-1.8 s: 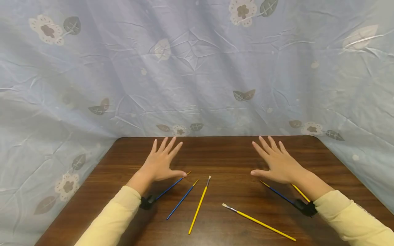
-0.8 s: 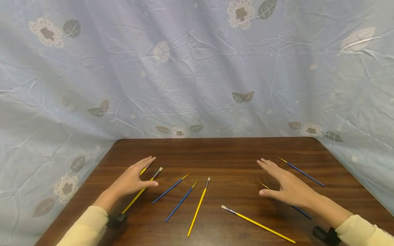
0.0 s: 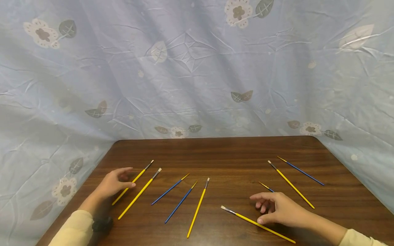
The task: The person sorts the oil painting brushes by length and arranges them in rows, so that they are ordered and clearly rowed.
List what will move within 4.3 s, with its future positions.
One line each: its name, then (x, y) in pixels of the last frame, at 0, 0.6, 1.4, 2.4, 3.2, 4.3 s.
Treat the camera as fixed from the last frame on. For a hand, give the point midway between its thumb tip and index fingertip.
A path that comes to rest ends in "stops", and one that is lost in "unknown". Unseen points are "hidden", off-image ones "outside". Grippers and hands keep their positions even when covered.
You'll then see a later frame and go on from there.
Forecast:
yellow-handled paintbrush: (133, 182) (133, 182) (133, 182) (133, 182) (140, 174) (180, 160)
yellow-handled paintbrush: (258, 224) (258, 224) (258, 223) (256, 219) (253, 202) (248, 166)
left hand: (135, 175) (135, 179) (135, 181) (134, 180) (141, 171) (181, 159)
right hand: (253, 208) (254, 217) (252, 221) (252, 217) (252, 201) (245, 165)

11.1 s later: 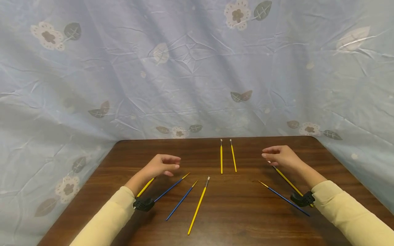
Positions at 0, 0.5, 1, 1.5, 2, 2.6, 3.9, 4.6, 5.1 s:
yellow-handled paintbrush: (141, 192) (141, 192) (141, 192) (141, 192) (142, 192) (142, 192) (142, 190) (143, 188) (145, 184)
yellow-handled paintbrush: (291, 184) (291, 184) (291, 184) (291, 184) (290, 183) (291, 184) (290, 182) (291, 180) (289, 176)
left hand: (179, 163) (158, 170) (146, 176) (146, 181) (147, 184) (148, 185) (149, 184) (148, 183) (148, 179)
right hand: (261, 152) (280, 160) (290, 172) (288, 176) (285, 177) (282, 179) (284, 178) (286, 177) (284, 173)

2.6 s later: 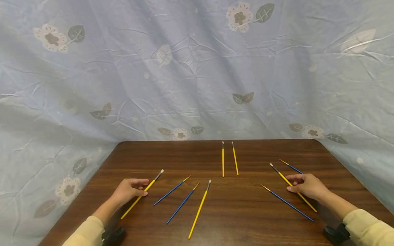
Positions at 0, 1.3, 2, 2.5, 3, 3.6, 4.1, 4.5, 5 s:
yellow-handled paintbrush: (143, 194) (143, 193) (143, 191) (145, 186) (148, 182) (163, 171) (177, 164) (187, 161) (200, 158)
yellow-handled paintbrush: (294, 188) (293, 186) (294, 184) (292, 180) (286, 174) (273, 168) (265, 163) (260, 161) (252, 160)
left hand: (149, 187) (149, 187) (149, 186) (149, 182) (152, 178) (166, 166) (179, 159) (189, 157) (201, 155)
right hand: (285, 183) (286, 182) (288, 181) (287, 176) (281, 172) (270, 166) (262, 161) (257, 159) (249, 158)

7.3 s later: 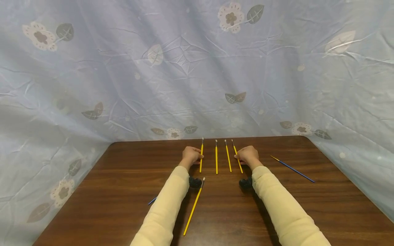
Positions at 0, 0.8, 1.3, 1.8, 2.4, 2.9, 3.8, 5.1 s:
left hand: (202, 154) (202, 154) (202, 154) (203, 154) (202, 154) (203, 158) (199, 197) (201, 205)

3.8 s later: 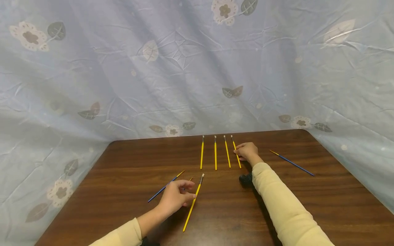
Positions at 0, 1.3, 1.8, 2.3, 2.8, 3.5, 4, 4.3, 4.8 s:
yellow-handled paintbrush: (193, 202) (193, 201) (194, 201) (193, 199) (194, 187) (188, 166) (192, 158) (190, 154) (190, 152)
left hand: (195, 190) (197, 197) (196, 197) (194, 194) (195, 181) (189, 162) (192, 154) (190, 150) (190, 149)

